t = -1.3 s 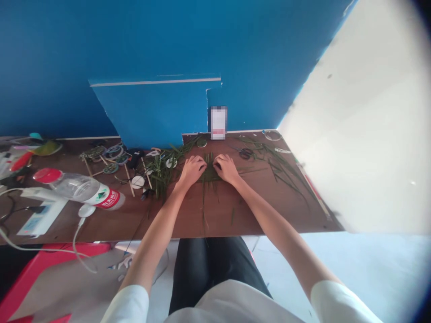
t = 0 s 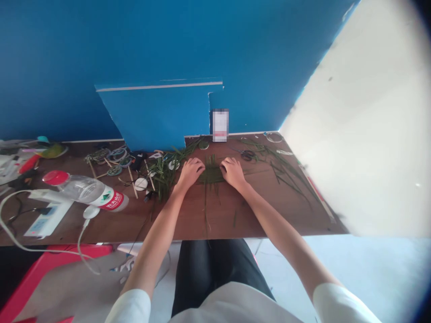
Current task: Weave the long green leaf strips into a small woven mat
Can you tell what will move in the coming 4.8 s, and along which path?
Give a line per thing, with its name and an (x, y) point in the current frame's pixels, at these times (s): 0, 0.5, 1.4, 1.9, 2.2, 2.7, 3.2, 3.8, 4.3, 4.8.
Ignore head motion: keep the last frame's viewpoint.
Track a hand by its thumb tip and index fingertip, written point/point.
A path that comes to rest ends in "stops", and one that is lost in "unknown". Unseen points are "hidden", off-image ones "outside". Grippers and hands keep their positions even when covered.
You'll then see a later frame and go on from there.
right hand: (222, 167)/(221, 169) (218, 169)/(218, 168) stops

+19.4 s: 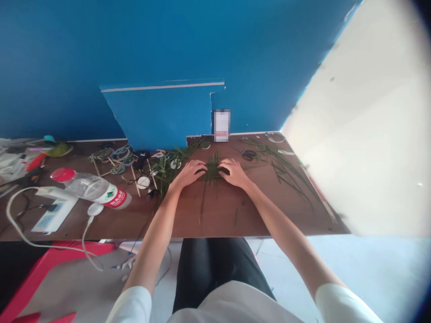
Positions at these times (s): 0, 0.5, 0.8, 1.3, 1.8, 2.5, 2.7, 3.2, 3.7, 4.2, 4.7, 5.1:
left hand: (205, 172)/(207, 170) (208, 174)/(207, 173) (208, 174)/(207, 173) (209, 174)/(207, 173) (210, 174)/(207, 172) (211, 174)/(207, 172) (212, 174)/(207, 172) (212, 173)/(208, 172) (217, 172)/(209, 172) (210, 176)/(208, 171) stops

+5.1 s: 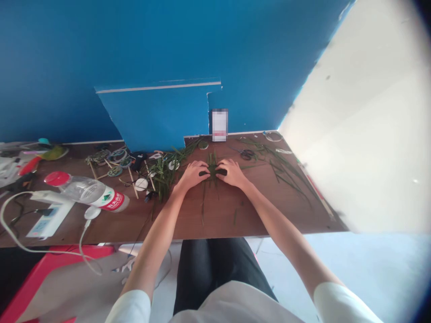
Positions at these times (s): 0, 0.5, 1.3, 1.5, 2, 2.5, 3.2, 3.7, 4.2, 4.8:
left hand: (209, 175)/(209, 175) (202, 173)/(207, 173) (203, 175)/(206, 175) (204, 175)/(206, 175) (203, 179)/(206, 175) (202, 181)/(207, 175) (203, 177)/(206, 175) (203, 176)/(206, 175) (204, 174)/(206, 174) (211, 177)/(211, 171)

